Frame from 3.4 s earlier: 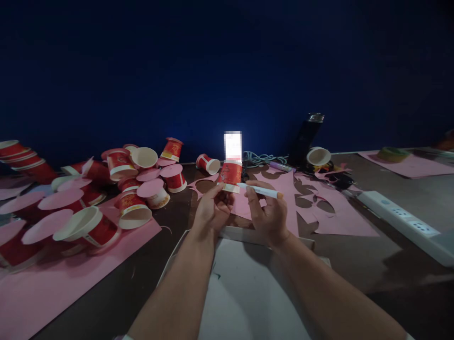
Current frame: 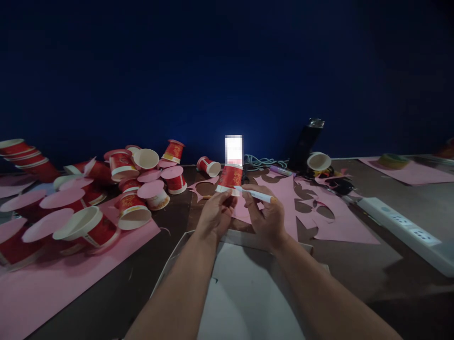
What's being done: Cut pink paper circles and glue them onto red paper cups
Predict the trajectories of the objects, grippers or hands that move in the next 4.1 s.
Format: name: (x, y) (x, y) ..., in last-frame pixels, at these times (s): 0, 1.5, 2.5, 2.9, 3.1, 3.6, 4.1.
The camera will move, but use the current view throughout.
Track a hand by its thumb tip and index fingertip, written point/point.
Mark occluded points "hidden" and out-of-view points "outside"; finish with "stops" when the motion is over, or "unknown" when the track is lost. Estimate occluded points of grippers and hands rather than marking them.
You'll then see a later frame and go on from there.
white marker with orange end: (257, 195) (267, 193) (259, 195) stops
left hand: (231, 190)/(227, 189) (232, 190)/(230, 186) (244, 193)/(240, 192) (244, 193)/(240, 193) (244, 194)/(240, 192) (245, 193)/(241, 195) (245, 194)/(242, 191)

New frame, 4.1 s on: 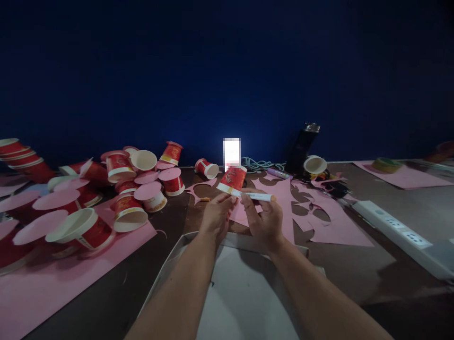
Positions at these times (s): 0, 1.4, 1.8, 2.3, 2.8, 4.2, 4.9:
left hand: (242, 196)/(239, 193) (240, 195)/(236, 196) (239, 194)/(236, 195) (237, 193)/(234, 194) (235, 194)/(233, 193) stops

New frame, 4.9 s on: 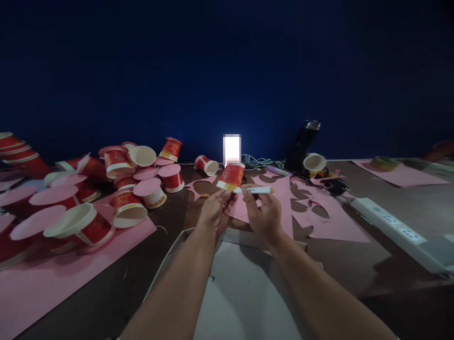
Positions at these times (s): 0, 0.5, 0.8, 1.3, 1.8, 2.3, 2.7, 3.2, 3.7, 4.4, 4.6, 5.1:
left hand: (233, 190)/(232, 188) (239, 190)/(237, 192) (239, 191)/(237, 195) (237, 190)/(235, 194) (239, 191)/(237, 195) (229, 189)/(228, 188) (232, 190)/(230, 189) (233, 190)/(233, 188) (242, 193)/(238, 194) (239, 192)/(236, 192) (240, 193)/(237, 192) (240, 194)/(238, 197)

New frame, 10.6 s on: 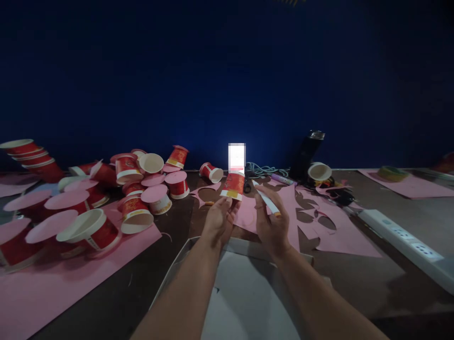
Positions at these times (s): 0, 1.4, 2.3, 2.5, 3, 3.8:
white marker with orange end: (267, 201) (259, 201) (263, 194) (261, 195) (259, 196) (257, 197)
orange marker cap: (209, 203) (209, 203) (230, 197) (232, 199) stops
left hand: (236, 196)/(232, 196) (204, 198)/(207, 196) (229, 202)/(233, 197) (232, 204)/(236, 199) (233, 205)/(238, 201) (238, 206)/(239, 201)
right hand: (259, 199)/(257, 187) (252, 200)/(249, 191) (258, 192)/(252, 193) (256, 193)/(250, 197) (252, 195)/(249, 201) (250, 195)/(247, 203)

